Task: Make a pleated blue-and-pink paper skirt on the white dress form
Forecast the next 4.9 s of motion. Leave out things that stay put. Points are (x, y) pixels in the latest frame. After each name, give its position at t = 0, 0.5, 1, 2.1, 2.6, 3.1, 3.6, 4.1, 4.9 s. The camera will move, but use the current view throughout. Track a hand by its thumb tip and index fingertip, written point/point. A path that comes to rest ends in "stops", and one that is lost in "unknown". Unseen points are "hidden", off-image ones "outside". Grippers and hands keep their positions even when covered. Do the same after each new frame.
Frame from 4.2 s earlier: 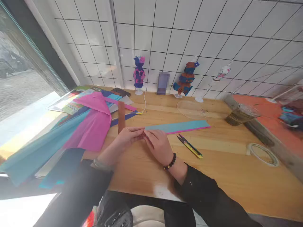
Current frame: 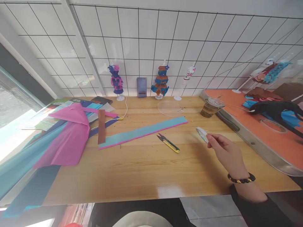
white double-sided tape roll: (203, 135) (203, 138) (181, 143) (194, 143) (195, 144) (193, 145) (191, 144) (168, 147) (160, 146)
right hand: (209, 137)/(206, 138) (204, 143)/(205, 141) (182, 146)/(185, 145) (190, 149)/(190, 144) (190, 149)/(190, 144) (190, 149)/(190, 145) (188, 149)/(189, 144) (168, 154)/(167, 149) (171, 155)/(165, 150)

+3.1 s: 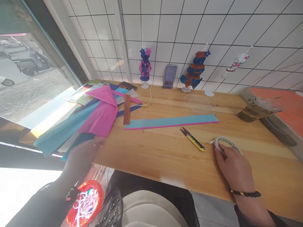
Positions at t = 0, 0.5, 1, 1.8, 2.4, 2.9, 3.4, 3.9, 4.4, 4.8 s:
white double-sided tape roll: (227, 146) (226, 145) (202, 141) (193, 139) (181, 137) stops
yellow and black thread snips: (193, 139) (193, 139) (193, 139) (193, 139) (188, 133) (203, 138) (205, 156) (192, 154) stops
left hand: (110, 142)/(112, 140) (147, 130)/(144, 133) (186, 147)/(186, 141) (183, 141)/(182, 145) (181, 143)/(180, 147) (181, 144)/(178, 146) (183, 143)/(182, 145) (186, 150)/(185, 152) stops
right hand: (217, 150)/(217, 146) (215, 149)/(217, 145) (193, 149)/(192, 144) (195, 150)/(189, 143) (195, 146)/(189, 136) (211, 146)/(206, 138) (192, 157)/(193, 155) (186, 153)/(184, 153) stops

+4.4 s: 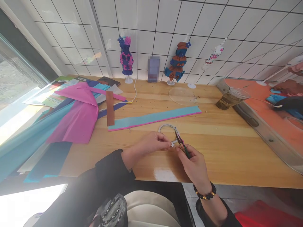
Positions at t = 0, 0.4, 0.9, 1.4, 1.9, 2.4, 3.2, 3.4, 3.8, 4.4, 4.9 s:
yellow and black thread snips: (183, 146) (182, 147) (180, 148) (180, 151) (182, 148) (184, 152) (181, 150) (181, 150) (183, 151) stops
left hand: (173, 146)/(171, 147) (175, 147)/(172, 148) (176, 149)/(173, 144) (175, 153)/(175, 152) (171, 153)/(174, 151) (173, 148)/(172, 146) (174, 151)/(176, 146) (174, 151)/(176, 147) (174, 152)/(176, 148) (174, 153)/(177, 148) (173, 153)/(176, 140)
right hand: (177, 147)/(175, 149) (175, 148)/(173, 150) (174, 149)/(171, 150) (175, 152)/(173, 153) (178, 148)/(176, 149) (187, 157)/(185, 160) (185, 156)/(182, 160) (185, 156)/(182, 159) (186, 156)/(184, 163) stops

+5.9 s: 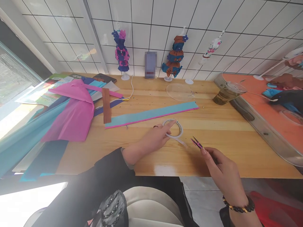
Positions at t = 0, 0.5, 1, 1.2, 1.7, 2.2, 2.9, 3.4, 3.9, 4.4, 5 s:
yellow and black thread snips: (199, 144) (185, 143) (184, 143) (183, 143) (182, 142) (179, 141) (175, 142) (175, 141) (175, 142) (173, 143) (177, 141)
left hand: (170, 138)/(175, 121) (178, 140)/(171, 117) (175, 139)/(168, 116) (173, 135)/(168, 115) (175, 139)/(166, 118) (170, 133)/(162, 116) (168, 133)/(162, 115) (164, 132)/(160, 112) (166, 133)/(160, 113) (161, 132)/(160, 111) (165, 128)/(157, 110)
right hand: (202, 152)/(201, 153) (182, 148)/(183, 143) (182, 148)/(181, 146) (183, 148)/(182, 146) (181, 145)/(180, 141) (178, 144)/(177, 140) (175, 144)/(174, 139) (175, 144)/(173, 140) (174, 144)/(173, 140) (173, 145)/(171, 142) (180, 143)/(177, 141)

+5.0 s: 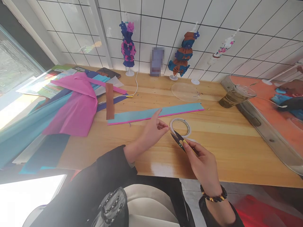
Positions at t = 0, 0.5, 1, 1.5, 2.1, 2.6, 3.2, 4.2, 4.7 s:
yellow and black thread snips: (182, 143) (180, 146) (181, 146) (180, 147) (181, 147) (180, 148) (213, 140) (221, 148) (221, 148)
left hand: (170, 128)/(162, 109) (172, 135)/(180, 125) (170, 131)/(174, 117) (172, 137)/(180, 128) (175, 140)/(182, 130) (171, 132)/(177, 122) (178, 136)/(171, 117) stops
right hand: (185, 145)/(181, 142) (182, 147)/(178, 145) (184, 149)/(181, 148) (183, 149)/(179, 148) (183, 149)/(179, 148) (183, 149)/(179, 148) (217, 143)/(217, 139) (183, 135)/(181, 138) (181, 136)/(179, 133)

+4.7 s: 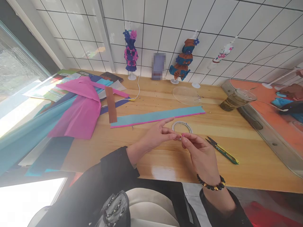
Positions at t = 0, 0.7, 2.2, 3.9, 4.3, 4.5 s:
left hand: (179, 137)/(174, 119) (167, 129)/(162, 112) (129, 106)/(127, 101) (145, 119)/(145, 111) (145, 118)/(146, 111) (149, 120)/(150, 113)
right hand: (183, 139)/(181, 136) (184, 138)/(178, 138) (159, 144)/(160, 150) (106, 214)/(99, 199) (128, 205)/(129, 211) (148, 194)/(142, 204)

